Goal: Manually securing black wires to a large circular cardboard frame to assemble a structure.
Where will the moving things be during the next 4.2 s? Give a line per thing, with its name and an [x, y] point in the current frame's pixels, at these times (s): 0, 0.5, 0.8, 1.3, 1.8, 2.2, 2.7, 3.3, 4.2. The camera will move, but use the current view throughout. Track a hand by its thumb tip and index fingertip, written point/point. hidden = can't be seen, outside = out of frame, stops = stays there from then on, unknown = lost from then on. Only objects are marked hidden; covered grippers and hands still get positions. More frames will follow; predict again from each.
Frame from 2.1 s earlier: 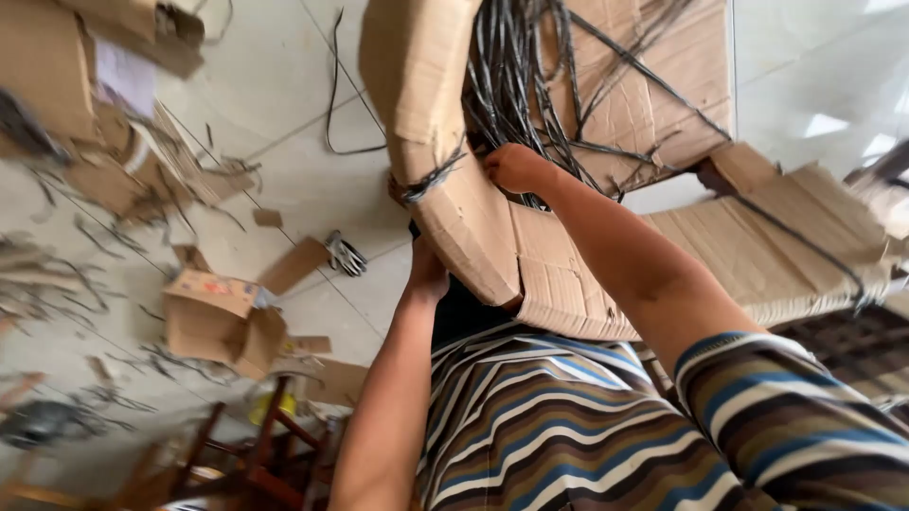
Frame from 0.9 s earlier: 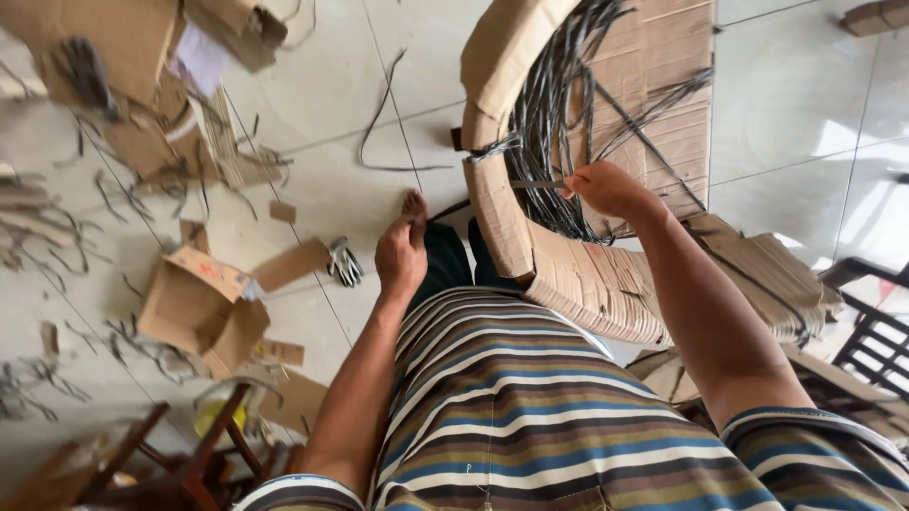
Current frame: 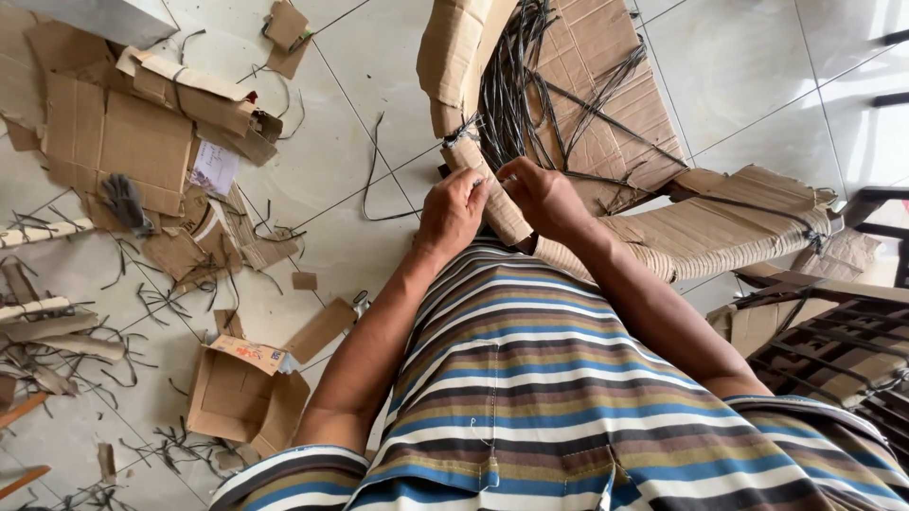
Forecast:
black plastic tie strand: [491, 182] [485, 179] [485, 190] [486, 195] [498, 192] [494, 190] [479, 194] [482, 199] [489, 204]
left hand: [493, 182]/[484, 189] [488, 180]/[484, 176] [494, 194]/[491, 194] [493, 197]/[494, 206] [502, 190]/[503, 202] [494, 183]/[493, 191] [477, 183]/[474, 179] [472, 183]/[466, 162] [486, 215]/[481, 218]
right hand: [510, 191]/[503, 179] [495, 193]/[485, 195] [493, 193]/[487, 191] [492, 200]/[492, 190] [491, 195]/[500, 169] [511, 192]/[509, 180] [481, 206]/[487, 202] [490, 206]/[488, 205] [486, 197]/[487, 197]

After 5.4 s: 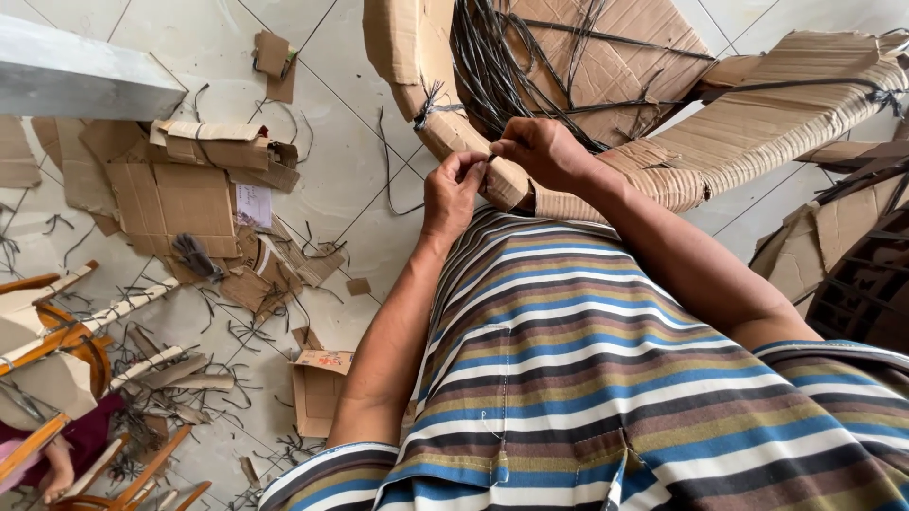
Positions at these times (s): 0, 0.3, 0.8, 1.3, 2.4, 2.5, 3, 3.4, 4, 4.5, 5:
black plastic tie strand: [487, 159] [486, 163] [472, 176] [489, 156] [480, 163] [480, 163] [474, 161] [472, 158] [467, 158] [476, 164] [478, 163]
left hand: [482, 162]/[485, 158] [475, 184]/[468, 175] [462, 193]/[461, 196] [474, 182]/[480, 185] [487, 161]/[488, 162] [487, 162]/[488, 163] [475, 156]/[473, 156] [483, 174]/[459, 146] [474, 174]/[455, 146] [476, 176]/[464, 140] [474, 169]/[473, 170]
right hand: [495, 149]/[503, 152] [502, 141]/[509, 154] [474, 165]/[480, 169] [505, 136]/[512, 150] [490, 154]/[481, 144] [490, 154]/[480, 149] [486, 164]/[484, 158] [486, 160]/[488, 155] [479, 172]/[480, 167] [478, 165]/[485, 165] [484, 164]/[481, 169]

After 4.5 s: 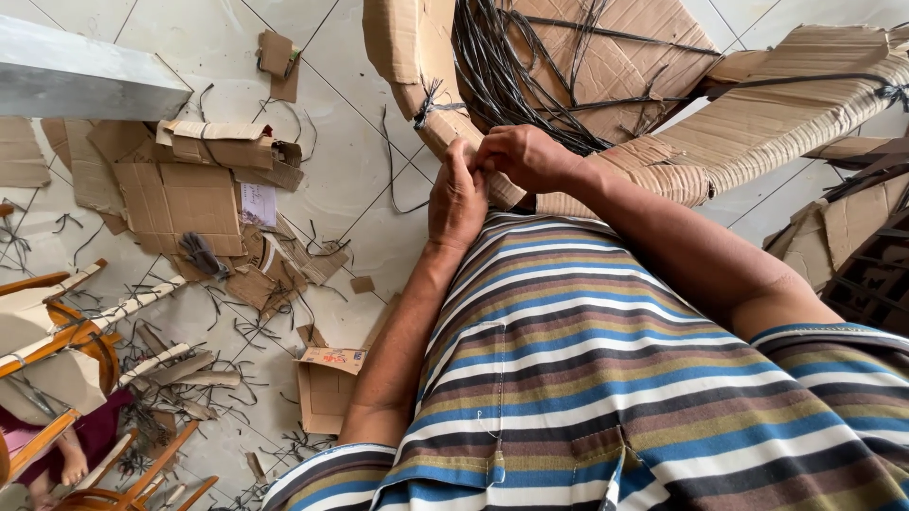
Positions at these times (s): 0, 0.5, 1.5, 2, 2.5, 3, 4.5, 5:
left hand: [478, 177]/[466, 140] [477, 169]/[475, 170] [478, 171]/[480, 171] [482, 174]/[479, 172] [482, 172]/[479, 171] [479, 174]/[479, 173] [465, 165]/[459, 168] [434, 81]/[380, 71]
right hand: [480, 165]/[487, 165] [487, 165]/[484, 170] [490, 162]/[483, 168] [489, 162]/[484, 167] [488, 163]/[483, 166] [488, 163]/[483, 165] [514, 168]/[513, 158] [527, 172]/[517, 171]

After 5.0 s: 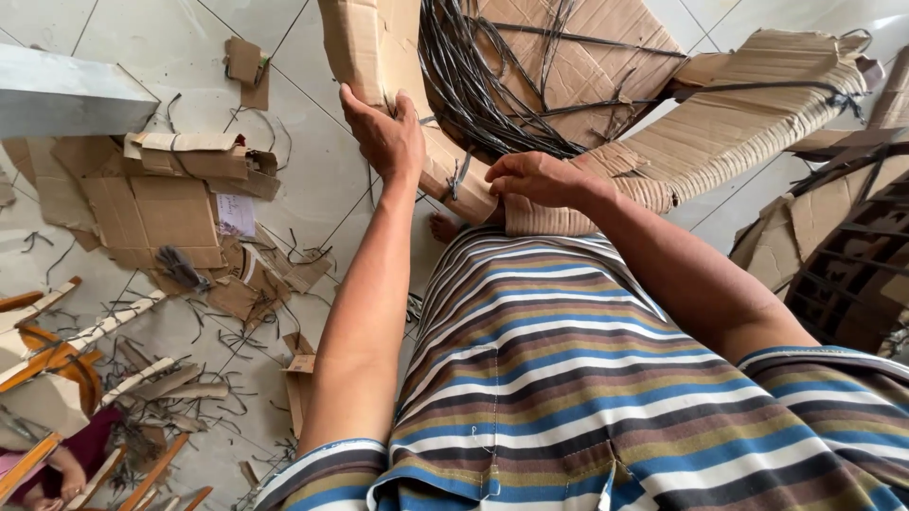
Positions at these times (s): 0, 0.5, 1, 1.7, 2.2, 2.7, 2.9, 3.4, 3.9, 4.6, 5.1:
black plastic tie strand: hidden hidden hidden [515, 12] [587, 18] [538, 121] [570, 146] [610, 215] [624, 213] [629, 286] [616, 224]
left hand: [397, 95]/[342, 86] [389, 93]/[333, 81] [392, 91]/[336, 73] [399, 99]/[340, 79] [396, 103]/[337, 80] [514, 62]/[540, 71] [510, 35]/[527, 54] [536, 45]/[550, 69] [644, 195]/[638, 195] [602, 156]/[598, 153] [602, 156]/[586, 157]
right hand: [495, 185]/[486, 183] [481, 121]/[476, 132] [459, 45]/[461, 33] [541, 23]/[535, 14] [614, 31]/[609, 27] [562, 132]/[549, 133] [610, 187]/[590, 187] [659, 289]/[643, 303] [623, 239]/[659, 202] [671, 307]/[665, 301] [617, 213]/[614, 215]

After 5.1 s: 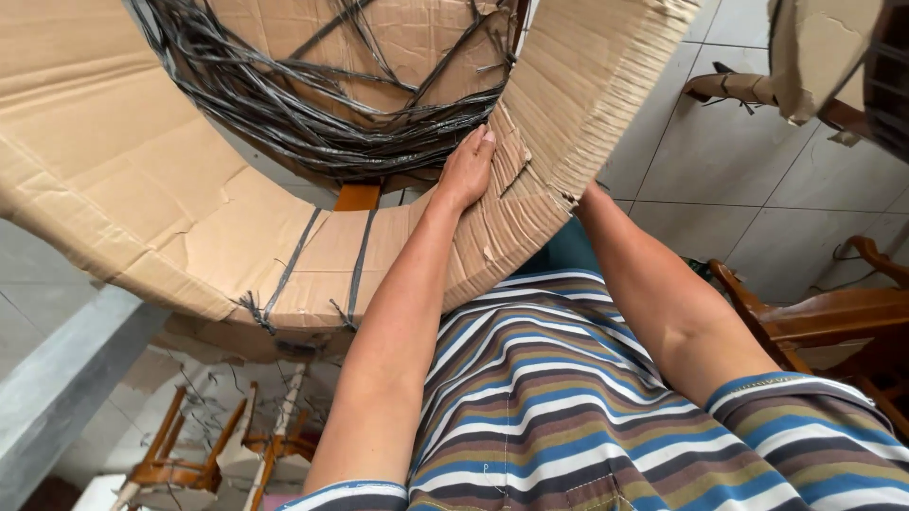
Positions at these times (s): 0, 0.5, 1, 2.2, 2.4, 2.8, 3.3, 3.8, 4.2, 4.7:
black plastic tie strand: [542, 219] [488, 164] [434, 107] [568, 225] [570, 238] [573, 227] [552, 213] [539, 219] [532, 203] [538, 216]
left hand: [491, 133]/[485, 126] [501, 104]/[501, 111] [412, 89]/[422, 91] [562, 237]/[573, 246] [574, 239]/[572, 251] [573, 235]/[571, 239] [552, 209]/[550, 206] [552, 184]/[538, 205] [560, 169]/[544, 162] [544, 236]/[531, 225]
right hand: [562, 152]/[563, 151] [559, 166]/[558, 174] [565, 170]/[567, 187] [572, 245]/[587, 248] [580, 246]/[590, 238] [597, 224]/[594, 230] [558, 245]/[569, 202] [542, 234]/[553, 216] [532, 214]/[531, 202] [543, 226]/[539, 225]

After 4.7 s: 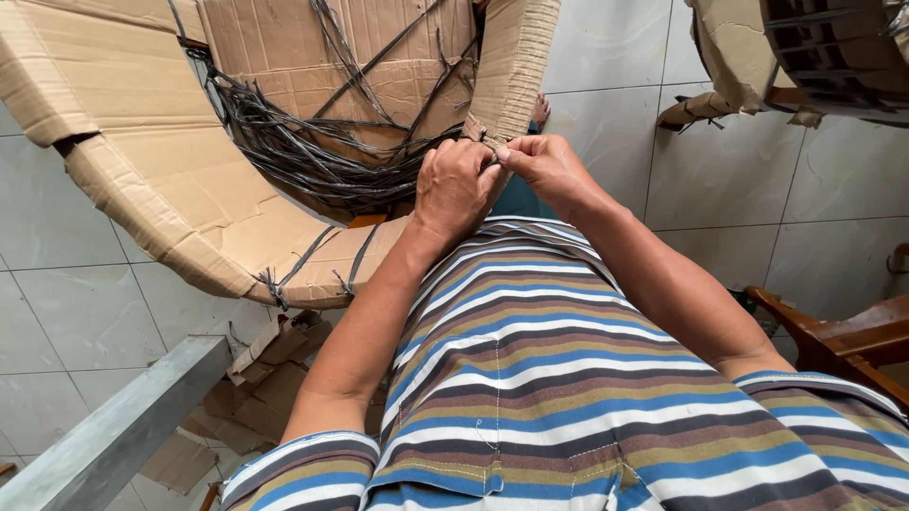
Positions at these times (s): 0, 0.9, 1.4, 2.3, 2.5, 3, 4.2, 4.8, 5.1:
black plastic tie strand: [491, 149] [501, 161] [528, 153] [507, 126] [503, 130] [494, 128] [506, 143] stops
left hand: [501, 169]/[489, 161] [468, 150]/[455, 177] [515, 142]/[511, 140] [517, 146]/[512, 153] [516, 143]/[517, 147] [505, 122]/[509, 127] [498, 147]/[498, 119] [500, 155]/[501, 151] [506, 155]/[500, 147]
right hand: [494, 153]/[493, 157] [551, 156]/[550, 169] [575, 151]/[575, 167] [499, 131]/[510, 141] [520, 110]/[498, 101] [502, 145]/[505, 133] [512, 142]/[507, 135] [508, 142]/[506, 148] [507, 141]/[507, 149]

